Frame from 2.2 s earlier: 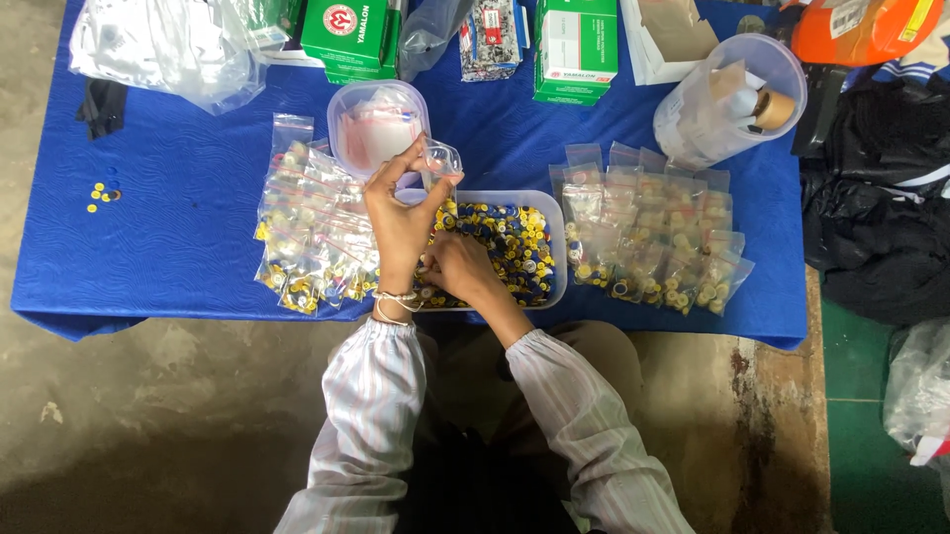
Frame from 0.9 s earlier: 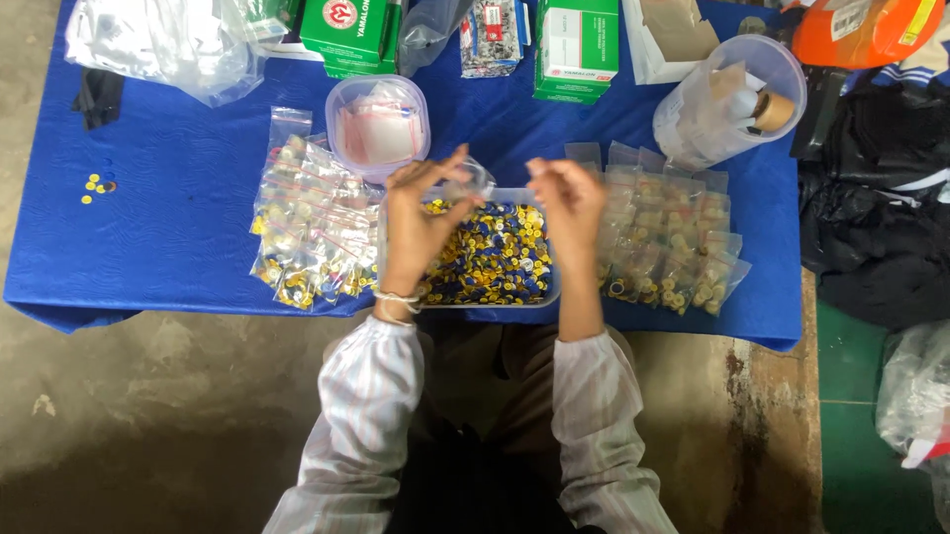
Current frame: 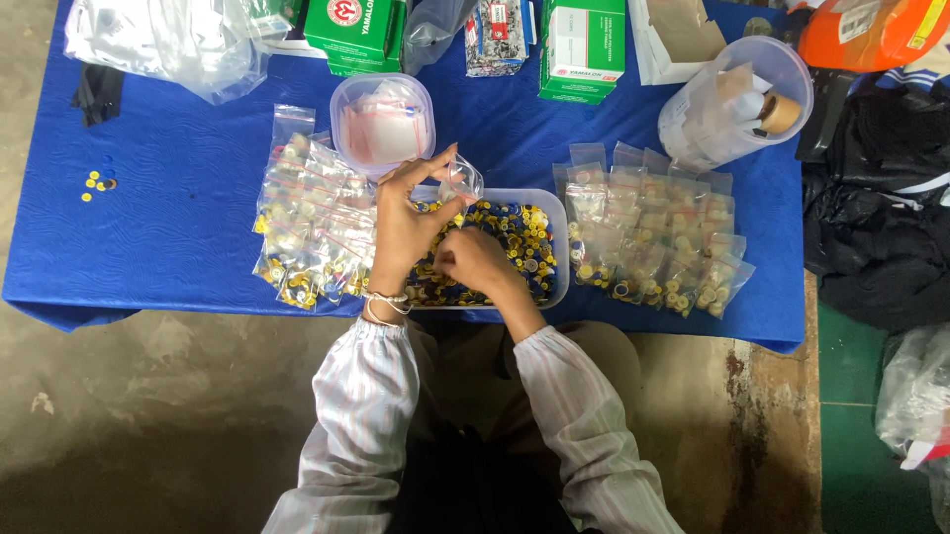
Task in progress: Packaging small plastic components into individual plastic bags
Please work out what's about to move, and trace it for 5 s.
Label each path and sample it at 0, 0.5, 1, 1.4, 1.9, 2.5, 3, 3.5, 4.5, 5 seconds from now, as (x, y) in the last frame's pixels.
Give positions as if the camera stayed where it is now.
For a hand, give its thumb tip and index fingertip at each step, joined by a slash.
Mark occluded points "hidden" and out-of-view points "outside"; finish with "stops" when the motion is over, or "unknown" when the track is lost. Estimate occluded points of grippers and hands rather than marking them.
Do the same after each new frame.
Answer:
small clear zip bag with yellow and white pieces: (459, 181) (475, 191) (491, 201) (497, 202) (530, 202) (528, 201) (499, 187) (509, 194) (540, 193) (524, 207)
small white round piece: hidden (533, 206) (517, 203) (513, 204) hidden hidden hidden hidden hidden hidden
left hand: (465, 199)/(460, 144) (483, 207)/(483, 158) (497, 219)/(504, 170) (503, 218)/(507, 172) (524, 249)/(532, 218) (530, 234)/(534, 218) (492, 183)/(510, 176) (492, 186)/(506, 180) (528, 228)/(527, 230) (524, 214)/(532, 213)
right hand: (436, 260)/(455, 271) (534, 214)/(540, 208) (518, 204)/(523, 198) (512, 205)/(517, 202) (555, 186)/(547, 188) (553, 186)/(551, 184) (524, 212)/(525, 192) (526, 204)/(522, 201) (570, 171)/(563, 168) (545, 183)/(540, 180)

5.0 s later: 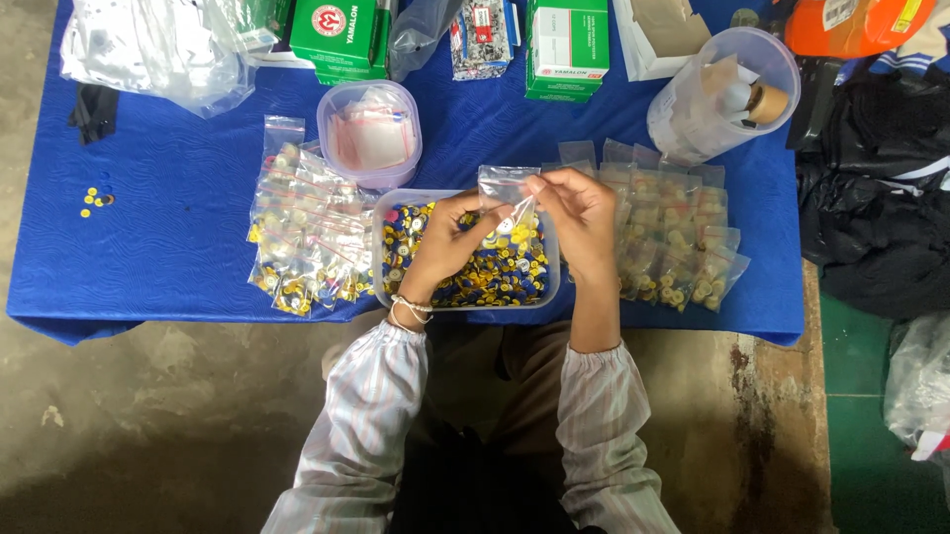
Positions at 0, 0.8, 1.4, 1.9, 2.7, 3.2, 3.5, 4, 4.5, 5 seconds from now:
small clear zip bag with yellow and white pieces: (509, 206) (506, 209) (502, 208) (502, 213) (230, 241) (223, 241) (230, 245) (251, 237) stops
left hand: (509, 213)/(517, 211) (495, 195)/(503, 203) (491, 196)/(499, 204) (496, 202)/(505, 204) (227, 213)/(225, 211) (213, 248)/(189, 220) (232, 256)/(208, 219) (231, 243)/(216, 218) (295, 119)/(294, 104) (370, 137)/(362, 114)
right hand: (530, 181)/(525, 179) (522, 189)/(519, 191) (514, 197)/(515, 197) (509, 200)/(508, 201) (536, 177)/(525, 175) (536, 178)/(527, 174) (536, 178)/(525, 174) (539, 179)/(530, 173) (544, 173)/(536, 166) (549, 173)/(542, 164)

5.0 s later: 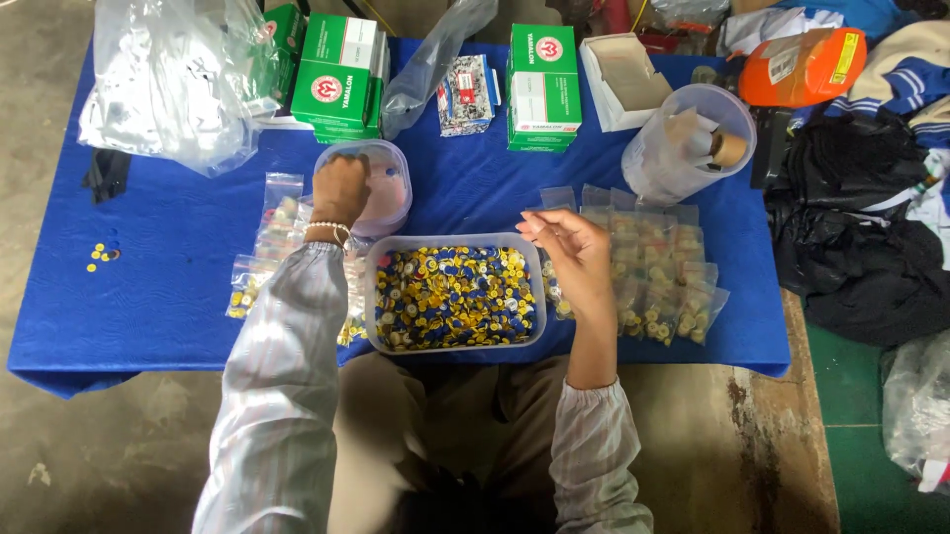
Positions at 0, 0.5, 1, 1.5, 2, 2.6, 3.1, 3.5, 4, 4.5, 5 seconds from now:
small clear zip bag: hidden hidden (481, 226) (487, 239) (496, 225) (493, 242) (503, 245) (496, 241) (492, 243) (498, 243) (491, 223)
left hand: (367, 190)/(360, 169) (364, 181)/(366, 179) (464, 228)/(472, 224) (467, 234)/(476, 233) (465, 223)/(463, 218) (512, 256)/(507, 248) (490, 251)/(504, 252) (488, 260)/(494, 257) (490, 251)/(480, 255) (487, 247)/(481, 256) (490, 242)/(475, 252)
right hand: (529, 220)/(523, 212) (529, 222)/(522, 214) (510, 232)/(510, 203) (514, 235)/(507, 205) (531, 232)/(548, 200) (501, 242)/(510, 212) (504, 246)/(511, 216) (495, 248)/(502, 246) (496, 254)/(491, 255) (505, 253)/(518, 264) (509, 238)/(499, 235)

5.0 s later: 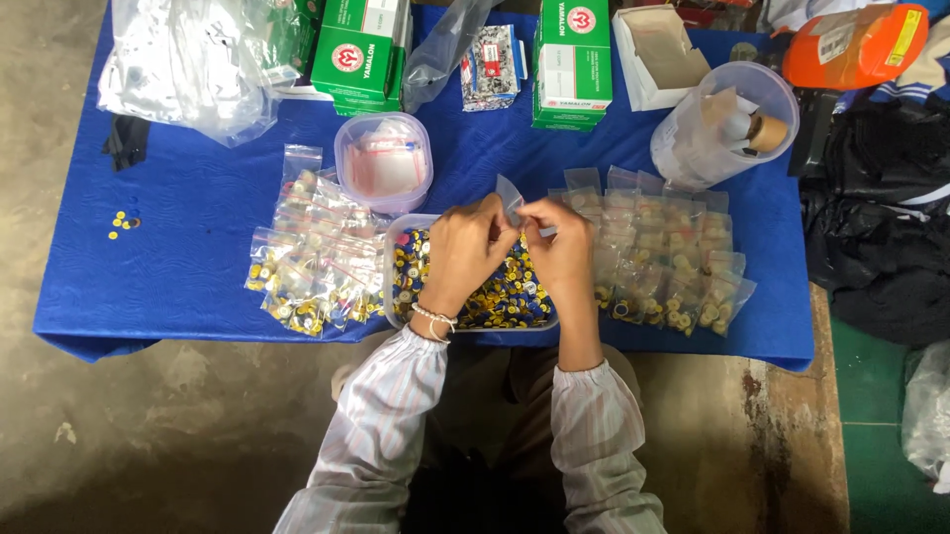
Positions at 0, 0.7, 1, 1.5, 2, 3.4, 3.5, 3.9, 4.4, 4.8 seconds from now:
small clear zip bag: (512, 205) (527, 226) (520, 231) (524, 237) (517, 233) (463, 196) (462, 197) (468, 212) (495, 233) (495, 232)
small blue round piece: hidden hidden hidden hidden hidden hidden (467, 277) (516, 241) (534, 224) (532, 223)
left hand: (510, 224)/(495, 234) (510, 225)/(517, 222) (510, 238)/(521, 209) (525, 245)/(524, 237) (515, 236)/(516, 231) (484, 216)/(470, 168) (481, 215)/(470, 169) (477, 229)/(481, 190) (503, 254)/(502, 230) (505, 252)/(500, 228)
right hand: (530, 220)/(519, 217) (545, 233)/(534, 224) (526, 245)/(532, 225) (517, 246)/(532, 230) (527, 231)/(537, 216) (459, 285)/(460, 281) (460, 282)/(462, 278) (507, 255)/(503, 246) (525, 235)/(521, 224) (528, 234)/(523, 218)

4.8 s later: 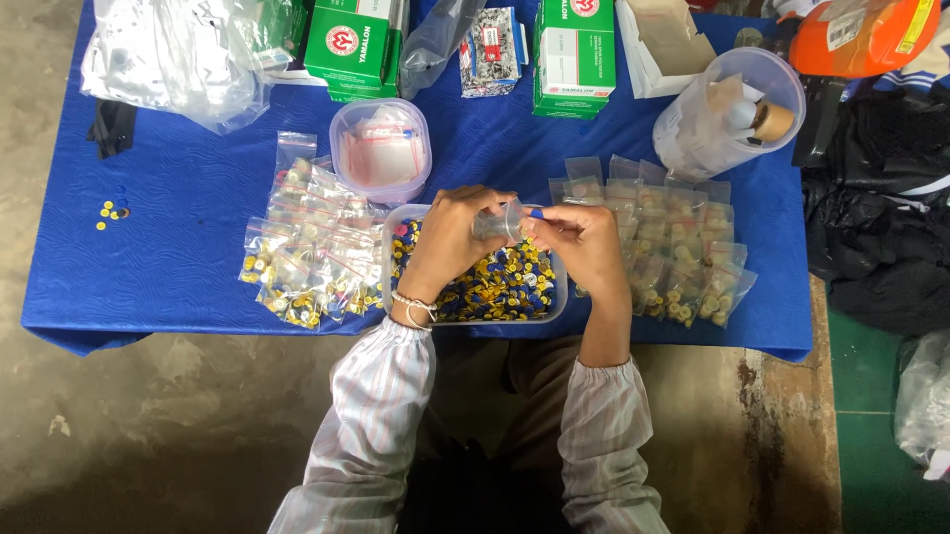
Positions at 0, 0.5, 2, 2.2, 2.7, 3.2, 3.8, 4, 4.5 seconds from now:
small clear zip bag: (499, 223) (510, 218) (473, 191) (473, 192) (474, 195) (477, 198) (501, 218) stops
small dark round piece: hidden hidden hidden hidden hidden (513, 229) (542, 209) stops
left hand: (508, 243)/(504, 219) (512, 239)/(518, 206) (488, 208)/(479, 191) (488, 210)/(479, 191) (491, 211)/(479, 193) (493, 212)/(486, 191) (510, 239)/(511, 212) (511, 242)/(518, 203) (510, 240)/(517, 199)
right hand: (531, 225)/(527, 208) (525, 230)/(525, 218) (479, 292)/(482, 284) (468, 289)/(473, 285) (471, 270)/(465, 257) (518, 240)/(513, 221) (542, 219)/(542, 203) stops

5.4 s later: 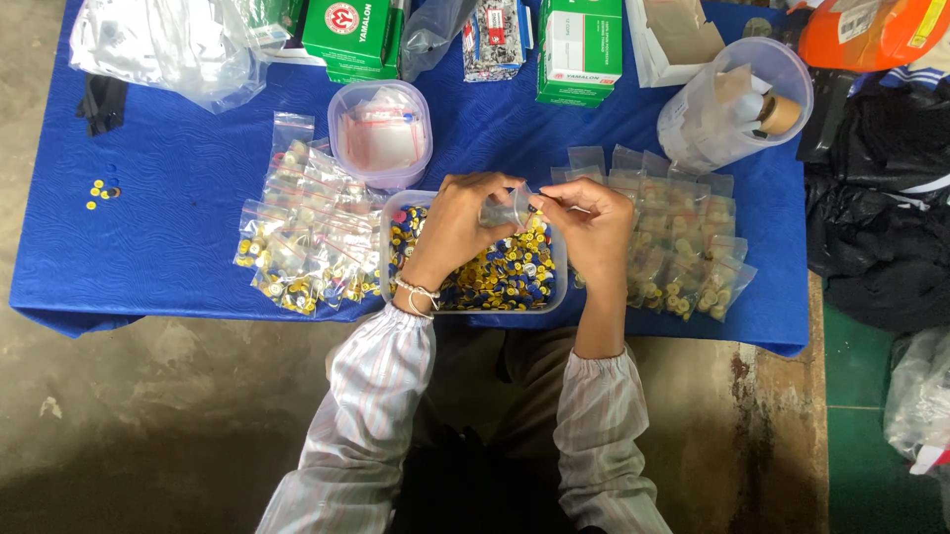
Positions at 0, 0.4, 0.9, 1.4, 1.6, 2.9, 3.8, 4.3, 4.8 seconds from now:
small clear zip bag: (506, 208) (505, 209) (507, 207) (507, 208) (509, 207) (506, 206) (473, 177) (474, 177) (481, 188)
left hand: (518, 229)/(524, 190) (517, 229)/(523, 191) (513, 230)/(522, 187) (515, 228)/(524, 188) (515, 227)/(524, 189) (516, 226)/(514, 202) (485, 189)/(481, 162) (484, 195)/(480, 166) (491, 200)/(493, 168)
right hand: (539, 199)/(546, 184) (537, 199)/(546, 187) (538, 196)/(545, 183) (533, 194)/(541, 181) (534, 194)/(540, 180) (533, 202)/(533, 183) (502, 259)/(502, 262) (478, 266)/(487, 274) (521, 237)/(521, 220)

